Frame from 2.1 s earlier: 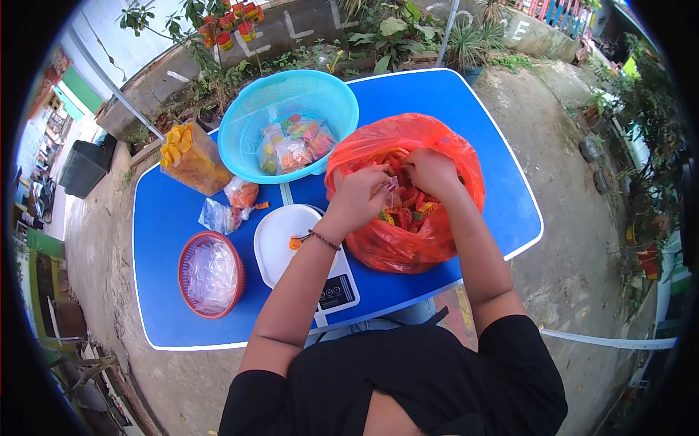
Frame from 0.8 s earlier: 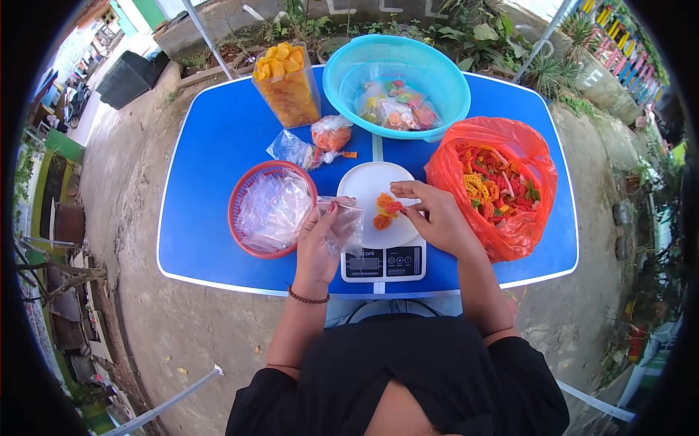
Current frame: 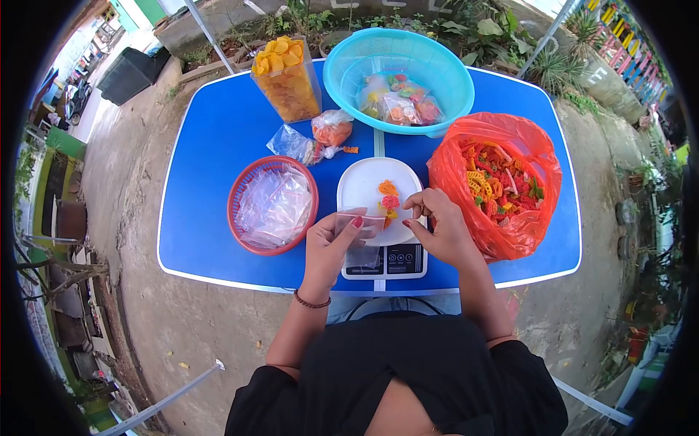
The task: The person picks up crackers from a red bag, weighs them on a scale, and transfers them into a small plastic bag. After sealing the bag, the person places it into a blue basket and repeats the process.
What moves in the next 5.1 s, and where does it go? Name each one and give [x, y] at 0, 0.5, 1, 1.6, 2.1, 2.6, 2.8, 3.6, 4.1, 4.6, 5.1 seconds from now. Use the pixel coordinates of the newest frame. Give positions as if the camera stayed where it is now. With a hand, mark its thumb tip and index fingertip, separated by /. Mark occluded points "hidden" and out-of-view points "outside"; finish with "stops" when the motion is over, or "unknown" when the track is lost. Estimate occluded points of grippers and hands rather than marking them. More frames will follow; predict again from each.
small clear zip bag: [362, 234] [349, 237] [350, 236] [356, 238] [366, 237] [363, 237] [360, 239] [356, 233] [362, 242] [372, 246] [366, 238]
orange cracker: [383, 222] [383, 222] [382, 224] [387, 215] [373, 233] [358, 251] [360, 252] [364, 254] stops
yellow lattice cracker: [389, 214] [389, 214] hidden hidden hidden [398, 216] [397, 209] [356, 236] [361, 240] [366, 245] [371, 249]
red flower cracker: [390, 202] [390, 202] [390, 202] [390, 202] [390, 202] [390, 202] [390, 202] [392, 208] [390, 212] [373, 229] [359, 243]
left hand: [356, 220]/[363, 211] [356, 229]/[354, 217] [357, 229]/[360, 218] [361, 228]/[361, 219] [372, 238]/[371, 221] [353, 223]/[363, 214] [371, 235]/[368, 221] [337, 219]/[355, 206] [373, 234]/[373, 223] [373, 231]/[381, 221] [356, 221]/[370, 212]
right hand: [412, 220]/[409, 205] [401, 221]/[391, 212] [389, 224]/[377, 216] [391, 219]/[389, 209] [391, 225]/[385, 218] [399, 222]/[398, 204] [397, 218]/[398, 204] [399, 215]/[395, 203] [397, 215]/[396, 209] [382, 243]/[385, 235] [402, 198]/[395, 183]

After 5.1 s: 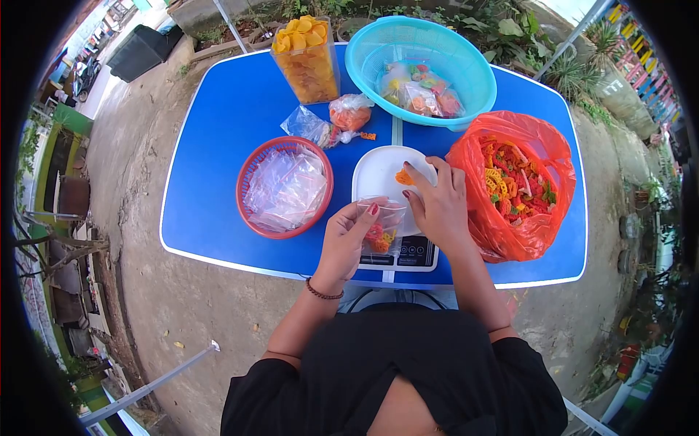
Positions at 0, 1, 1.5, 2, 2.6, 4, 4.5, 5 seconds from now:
small clear zip bag: [381, 227] [385, 240] [385, 240] [392, 235] [396, 226] [403, 225] [400, 238] [405, 236]
yellow lattice cracker: [386, 239] hidden hidden [399, 241] hidden hidden hidden hidden
red flower cracker: [374, 232] [378, 241] [380, 245] [382, 238] hidden hidden hidden hidden
orange cracker: [404, 177] [394, 241] [392, 245] [394, 241] hidden hidden hidden hidden
left hand: [373, 209]/[387, 201] [389, 223]/[395, 215] [384, 216]/[394, 213] [376, 217]/[377, 209] [387, 218]/[386, 213] [390, 232]/[398, 223] [393, 237]/[397, 232] [394, 237]/[398, 231]
right hand: [419, 189]/[414, 173] [402, 234]/[401, 228] [401, 235]/[403, 225] [415, 224]/[420, 220] [408, 228]/[411, 223] [429, 216]/[432, 205] [411, 230]/[411, 227] [416, 226]/[417, 221]

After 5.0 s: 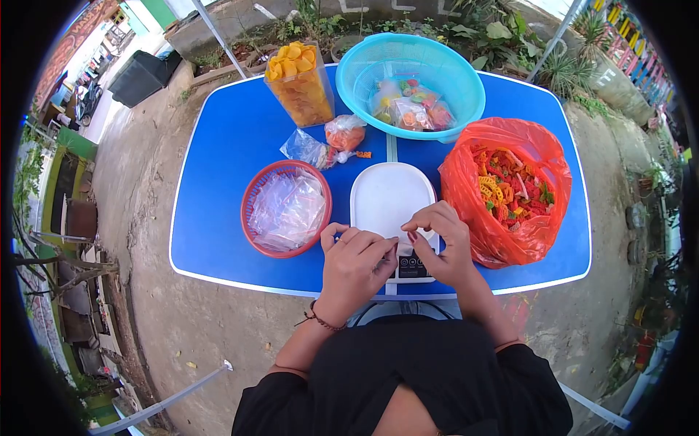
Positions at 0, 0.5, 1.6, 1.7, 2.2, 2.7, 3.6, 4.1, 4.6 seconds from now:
small clear zip bag: [402, 249] [404, 252] [401, 208] [404, 199] [409, 105] [405, 93] stops
small clear zip bag: hidden hidden hidden hidden hidden hidden [292, 227] [402, 245] [478, 247]
left hand: [391, 251]/[393, 245] [385, 251]/[389, 248] [394, 237]/[375, 212] [396, 236]/[385, 215] [409, 133]/[413, 111] [348, 195]/[342, 171] [279, 217]/[289, 200] [409, 244]/[406, 236] [477, 247]/[489, 243]
right hand: [411, 239]/[412, 234] [435, 222]/[436, 214] [418, 235]/[425, 223] [420, 226]/[425, 218] [430, 133]/[434, 109] [364, 185]/[352, 168] [304, 236]/[301, 230] [425, 243]/[423, 235] [510, 221]/[509, 216]

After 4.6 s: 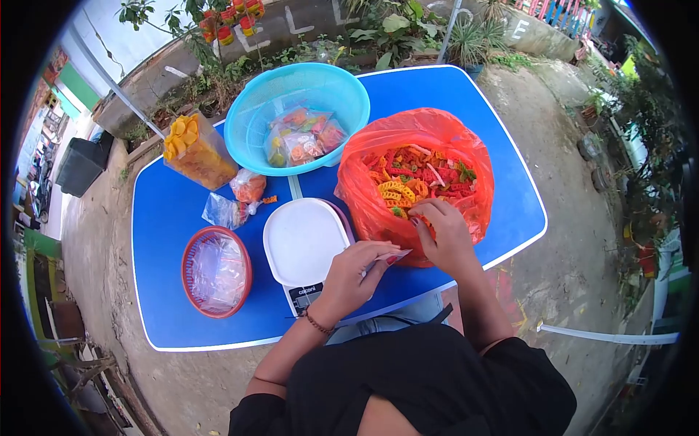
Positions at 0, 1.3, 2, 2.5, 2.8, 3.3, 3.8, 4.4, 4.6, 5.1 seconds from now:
small clear zip bag: [389, 258] [411, 250] [417, 244] [414, 247] [413, 246] [414, 246] [402, 236] [294, 265] [289, 267] [270, 255]
small yellow cracker: hidden hidden hidden hidden hidden hidden [407, 195] [297, 240] stops
red flower cracker: hidden hidden hidden hidden hidden hidden hidden [331, 233] [321, 235] [306, 246]
left hand: [387, 260]/[399, 251] [406, 254]/[415, 247] [414, 248]/[422, 241] [410, 254]/[416, 244] [409, 254]/[417, 245] [412, 251]/[419, 242] [400, 232]/[409, 220] [291, 256]/[300, 248] [284, 260]/[292, 252] [267, 256]/[274, 242]
right hand: [421, 219]/[418, 215] [443, 178]/[438, 165] [427, 194]/[419, 184] [441, 179]/[434, 172] [441, 181]/[433, 174] [420, 182]/[415, 176] [417, 196]/[419, 188] [324, 238]/[315, 229] [322, 241]/[307, 226] [311, 246]/[294, 226]

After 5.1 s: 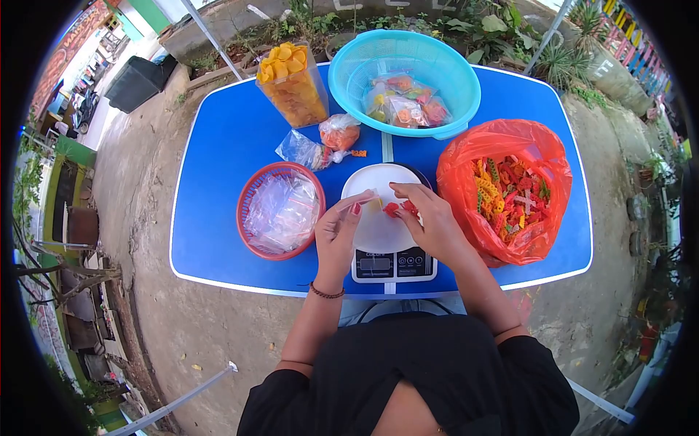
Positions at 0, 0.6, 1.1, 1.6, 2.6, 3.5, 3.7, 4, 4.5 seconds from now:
small clear zip bag: [359, 207] [365, 194] [449, 220] [509, 214] [502, 220] [497, 221] [473, 218] [375, 196] [342, 202]
pink-red cracker: hidden hidden hidden hidden hidden [518, 196] [501, 204] [424, 227] [408, 214]
left hand: [358, 207]/[367, 195] [360, 200]/[369, 187] [447, 216]/[456, 207] [508, 210]/[516, 204] [503, 212]/[511, 207] [497, 209]/[507, 206] [466, 204]/[478, 199] [366, 186]/[376, 178] [342, 198]/[350, 188]
right hand: [403, 210]/[394, 185] [427, 223]/[422, 208] [495, 216]/[495, 204] [523, 201]/[520, 187] [514, 188]/[513, 176] [533, 197]/[528, 186] [518, 205]/[513, 196] [443, 228]/[441, 218] [416, 218]/[415, 205]

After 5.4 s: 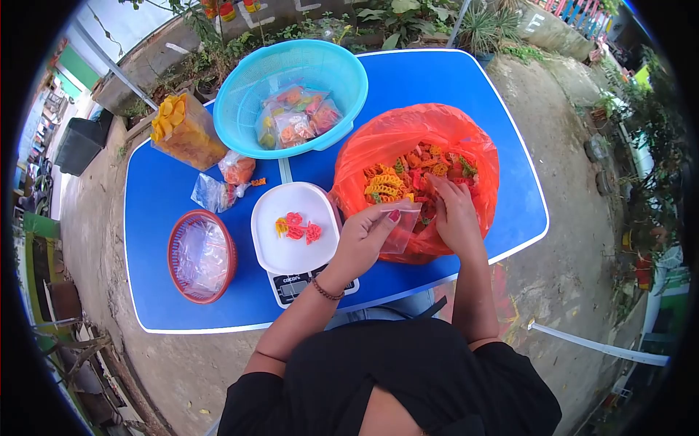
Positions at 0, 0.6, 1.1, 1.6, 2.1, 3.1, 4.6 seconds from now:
small clear zip bag: [400, 225] [376, 228] [260, 244] [358, 230] [318, 229] [285, 266] [255, 262]
pink-red cracker: [313, 232] [313, 232] [313, 232] [313, 232] [310, 236] [302, 246] [267, 271]
small orange cracker: hidden [400, 197] [312, 233] [393, 204] hidden hidden hidden
left hand: [396, 216]/[410, 207] [372, 219]/[387, 211] [248, 241]/[260, 229] [352, 219]/[369, 210] [307, 222]/[324, 213] [295, 264]/[291, 251] [243, 251]/[254, 240]
right hand: [441, 199]/[431, 184] [410, 204]/[403, 191] [325, 233]/[318, 227] [406, 208]/[404, 198] [354, 227]/[345, 217] [303, 250]/[298, 239] [298, 241]/[291, 231]

